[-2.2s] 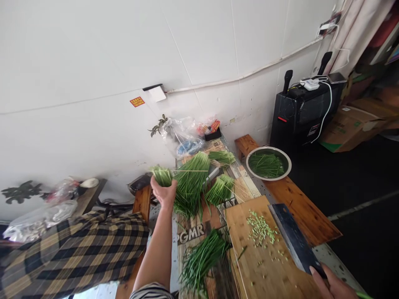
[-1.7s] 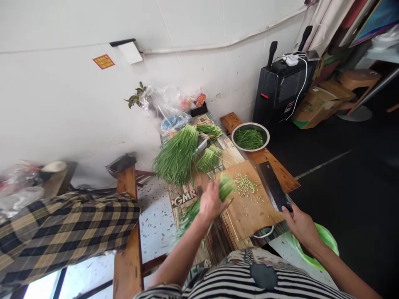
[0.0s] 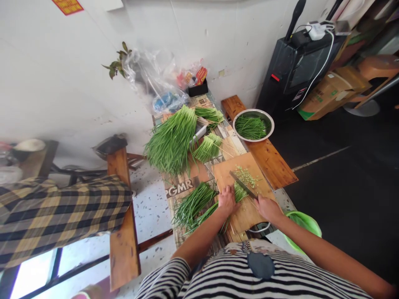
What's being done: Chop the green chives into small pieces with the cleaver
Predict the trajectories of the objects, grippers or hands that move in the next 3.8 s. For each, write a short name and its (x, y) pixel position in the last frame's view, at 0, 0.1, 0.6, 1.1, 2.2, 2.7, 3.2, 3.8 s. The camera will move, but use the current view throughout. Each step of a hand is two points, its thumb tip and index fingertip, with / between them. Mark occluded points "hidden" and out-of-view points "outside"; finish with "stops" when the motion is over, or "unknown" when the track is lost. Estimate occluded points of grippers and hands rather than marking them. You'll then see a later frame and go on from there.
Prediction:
steel cleaver: (244, 185) (244, 186) (262, 175) (252, 186) (237, 193) (235, 190) (234, 189) (272, 179)
bunch of green chives: (223, 203) (222, 203) (227, 196) (222, 200) (224, 199) (222, 198) hidden hidden
left hand: (240, 203)/(234, 185) (238, 205)/(233, 186) (244, 195)/(237, 177) (238, 202)/(226, 182) (230, 203)/(224, 190) (228, 202)/(227, 191) unknown
right hand: (256, 200)/(259, 202) (255, 200)/(257, 202) (271, 194)/(273, 196) (263, 204)/(265, 207) (251, 210)/(253, 213) (246, 205)/(249, 208) (246, 203)/(248, 206) (279, 205)/(278, 203)

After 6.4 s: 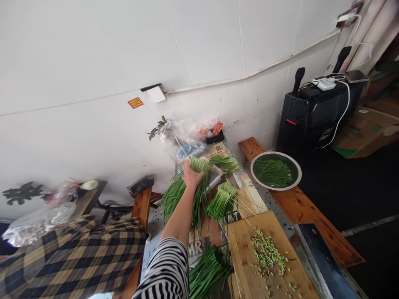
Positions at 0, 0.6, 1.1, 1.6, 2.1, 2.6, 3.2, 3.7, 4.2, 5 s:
steel cleaver: hidden (317, 296) (320, 295) (276, 285) (274, 279) (274, 268) (272, 279) (276, 259) (284, 271) (251, 289)
bunch of green chives: (188, 183) (141, 202) outside outside outside outside outside outside (242, 278) (241, 283)
left hand: (203, 171)/(190, 164) (149, 189)/(113, 176) outside/(246, 267) outside/(249, 264) outside/(251, 264) outside/(250, 271) outside/(248, 268) (266, 297)/(249, 261) (269, 282)/(247, 244) (252, 293)/(239, 269)

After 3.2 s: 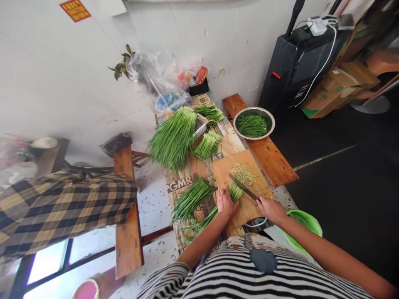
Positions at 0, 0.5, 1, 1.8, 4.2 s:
steel cleaver: (244, 187) (248, 176) (253, 178) (230, 193) (271, 185)
bunch of green chives: (220, 205) (222, 202) (224, 190) (223, 195) (241, 175)
left hand: (238, 201)/(228, 186) (239, 196)/(229, 180) (242, 189)/(229, 171) (230, 198)/(221, 188) (244, 189)/(235, 168)
right hand: (258, 200)/(260, 203) (260, 192)/(263, 194) (265, 195)/(267, 200) (244, 206)/(246, 209) (277, 207)/(278, 208)

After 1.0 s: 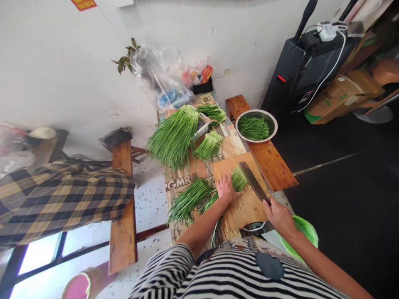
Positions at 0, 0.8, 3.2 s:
steel cleaver: (253, 182) (228, 196) (270, 190)
bunch of green chives: (223, 192) (221, 197) (240, 178)
left hand: (241, 192)/(228, 173) (228, 200)/(220, 190) (243, 193)/(234, 170)
right hand: (264, 201)/(266, 205) (242, 210)/(244, 213) (276, 213)/(276, 214)

